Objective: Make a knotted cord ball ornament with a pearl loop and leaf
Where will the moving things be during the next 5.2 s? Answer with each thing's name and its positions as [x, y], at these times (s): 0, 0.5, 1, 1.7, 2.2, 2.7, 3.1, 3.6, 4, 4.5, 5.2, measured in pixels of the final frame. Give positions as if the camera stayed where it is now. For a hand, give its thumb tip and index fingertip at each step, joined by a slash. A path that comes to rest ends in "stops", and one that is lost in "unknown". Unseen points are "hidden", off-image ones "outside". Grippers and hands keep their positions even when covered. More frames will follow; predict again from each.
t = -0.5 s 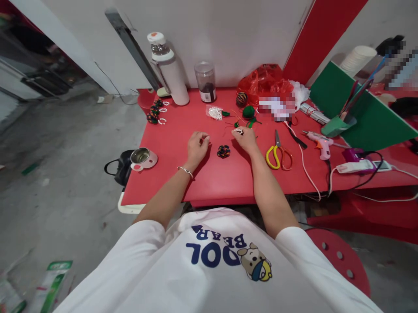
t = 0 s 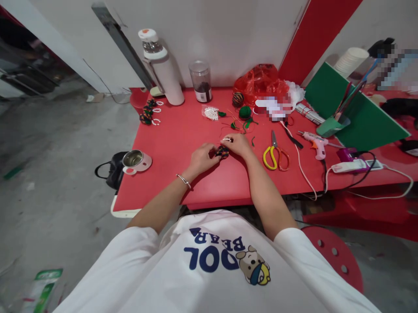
white pearl loop: [227, 139] [227, 140] [228, 140] [219, 140] [220, 143] [220, 143] [220, 143] hidden hidden hidden hidden
green yarn leaf: [233, 126] [233, 126] [233, 126] [233, 126] [232, 126] [225, 130] [215, 139] [211, 147] [216, 155] [215, 156] [213, 147]
left hand: [219, 156]/[216, 153] [210, 159]/[214, 157] [214, 159]/[216, 145] [212, 144]/[215, 146] [213, 143]/[216, 140] [212, 138]/[214, 130] [217, 141]/[216, 140] [209, 142]/[210, 142] [213, 152]/[211, 152] [219, 165]/[214, 154] [211, 149]/[211, 143]
right hand: [222, 141]/[222, 143] [221, 143]/[221, 144] [222, 142]/[223, 145] [214, 141]/[216, 144] [233, 129]/[233, 127] [224, 130]/[224, 132] [217, 136]/[220, 140] [211, 141]/[217, 145] [210, 148]/[216, 152] [211, 146]/[218, 150] [209, 140]/[215, 145]

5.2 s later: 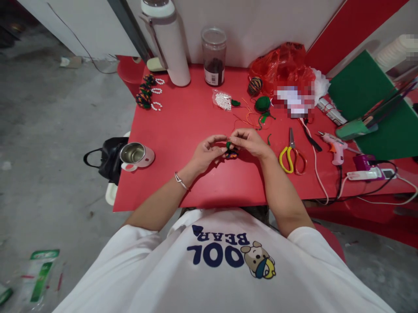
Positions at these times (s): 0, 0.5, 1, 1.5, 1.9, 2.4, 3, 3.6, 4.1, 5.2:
dark multicolored knotted cord ball: [231, 153] [231, 153] [231, 153] [231, 153] [231, 156] [230, 148] [226, 142] [225, 142] [229, 146] [236, 147]
green yarn leaf: [229, 145] [224, 144] [228, 149] [230, 150] [228, 153] [224, 144] [224, 133] [223, 133] [241, 134] [241, 134]
left hand: [229, 149]/[225, 140] [225, 143]/[220, 140] [225, 147]/[227, 146] [228, 155]/[231, 156] [230, 158]/[231, 151] [226, 148]/[224, 145] [228, 145]/[223, 137] [226, 144]/[222, 140] [230, 146]/[225, 140] [233, 150]/[234, 143]
right hand: [229, 139]/[232, 143] [225, 148]/[225, 139] [232, 146]/[227, 147] [236, 150]/[229, 152] [235, 154]/[230, 152] [229, 153]/[224, 147] [225, 142]/[223, 135] [226, 137]/[221, 134] [228, 134]/[226, 138] [285, 123]/[280, 123]

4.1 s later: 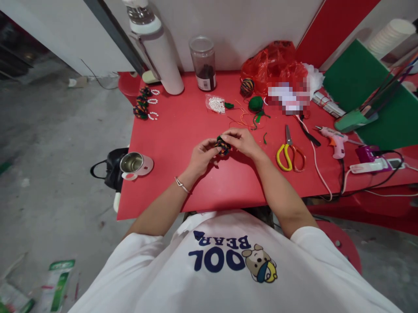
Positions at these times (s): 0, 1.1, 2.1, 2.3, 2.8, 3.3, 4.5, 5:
dark multicolored knotted cord ball: [224, 148] [232, 149] [230, 152] [229, 153] [230, 152] [230, 153] [228, 152] [223, 150]
pink hot glue gun: [335, 140] [335, 140] [329, 136] [327, 135] [275, 141] [271, 142] [272, 143] [302, 139]
left hand: [224, 148]/[220, 143] [228, 152]/[229, 145] [224, 158]/[224, 157] [223, 158]/[224, 157] [224, 159]/[224, 157] [224, 162]/[226, 160] [222, 158]/[223, 156] [218, 154]/[216, 155]
right hand: [221, 137]/[220, 140] [278, 121]/[275, 121] unknown

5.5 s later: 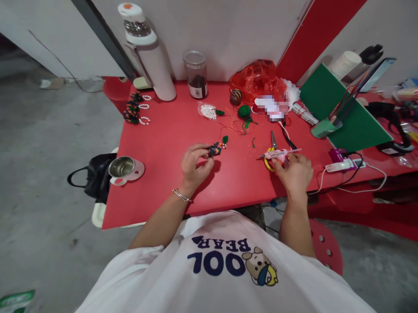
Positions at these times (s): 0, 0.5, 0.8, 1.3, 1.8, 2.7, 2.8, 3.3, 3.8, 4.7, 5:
dark multicolored knotted cord ball: [214, 150] [213, 147] [220, 153] [223, 155] [222, 154] [218, 153] [218, 153] [218, 150] stops
green yarn leaf: [225, 139] [224, 139] [225, 128] [218, 145] [216, 149] [214, 151] [214, 151] [212, 149] stops
left hand: [209, 155]/[209, 154] [206, 153]/[207, 149] [214, 156]/[218, 153] [215, 159]/[220, 156] [214, 158]/[218, 155] [214, 156]/[217, 152] [213, 156]/[217, 150] [214, 155]/[216, 146] [216, 153]/[211, 146] [214, 149]/[213, 149] [218, 153]/[214, 148]
right hand: [275, 159]/[281, 156] [227, 136]/[226, 136] [230, 129]/[228, 128] [225, 143]/[221, 144] [225, 148]/[220, 148] [227, 154]/[218, 153] [227, 154]/[217, 153] [218, 159]/[216, 137] [217, 153]/[215, 142] [218, 154]/[216, 143] [217, 153]/[221, 134]

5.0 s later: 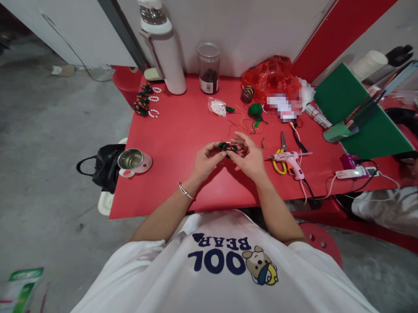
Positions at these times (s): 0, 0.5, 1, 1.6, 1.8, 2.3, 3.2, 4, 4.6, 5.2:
dark multicolored knotted cord ball: [229, 148] [229, 146] [226, 147] [229, 151] [229, 150] [229, 146] [225, 144] [223, 146] [224, 145] [217, 142]
green yarn leaf: [223, 145] [221, 144] [218, 143] [220, 147] [220, 148] [221, 145] [218, 143] [216, 143] [217, 144] [210, 141]
left hand: [228, 152]/[224, 147] [227, 150]/[224, 144] [220, 145]/[221, 142] [219, 148]/[222, 145] [220, 148]/[223, 146] [227, 151]/[225, 144] [225, 147]/[218, 140] [224, 147]/[219, 143] [224, 148]/[219, 144] [217, 142]/[213, 143]
right hand: [227, 152]/[232, 133] [227, 149]/[233, 140] [230, 150]/[232, 141] [235, 155]/[231, 150] [235, 154]/[232, 148] [233, 149]/[232, 142] [227, 147]/[226, 143] [226, 148]/[225, 143] [227, 147]/[226, 141] [238, 113]/[236, 109]

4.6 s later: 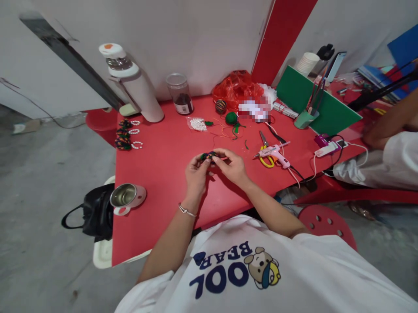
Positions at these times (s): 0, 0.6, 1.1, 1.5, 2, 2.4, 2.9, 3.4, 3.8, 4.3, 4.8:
dark multicolored knotted cord ball: [211, 156] [204, 155] [203, 155] [207, 156] [205, 154] [205, 154] [203, 153] [204, 153] [214, 158] stops
green yarn leaf: [204, 156] [197, 156] [196, 156] [200, 156] [197, 155] [198, 156] [195, 154] [197, 155] [205, 157] stops
green yarn leaf: [209, 123] [208, 123] [209, 118] [226, 139] [220, 147] [217, 150] [216, 154] [216, 156] [219, 148] [215, 150] [214, 151]
left hand: [212, 158]/[206, 156] [204, 156]/[201, 157] [202, 155]/[200, 157] [206, 156]/[204, 157] [203, 155]/[201, 156] [205, 155]/[202, 156] [202, 152]/[199, 155] [205, 153]/[200, 156] [215, 157]/[208, 156] [213, 157]/[206, 156] [211, 157]/[203, 156]
right hand: [214, 157]/[212, 152] [216, 124]/[213, 121] [208, 117]/[210, 118] [225, 141]/[220, 138] [218, 149]/[215, 148] [214, 152]/[214, 154] [212, 157]/[211, 159] [215, 157]/[211, 156] [216, 150]/[216, 149] [215, 153]/[214, 152] [215, 154]/[213, 153]

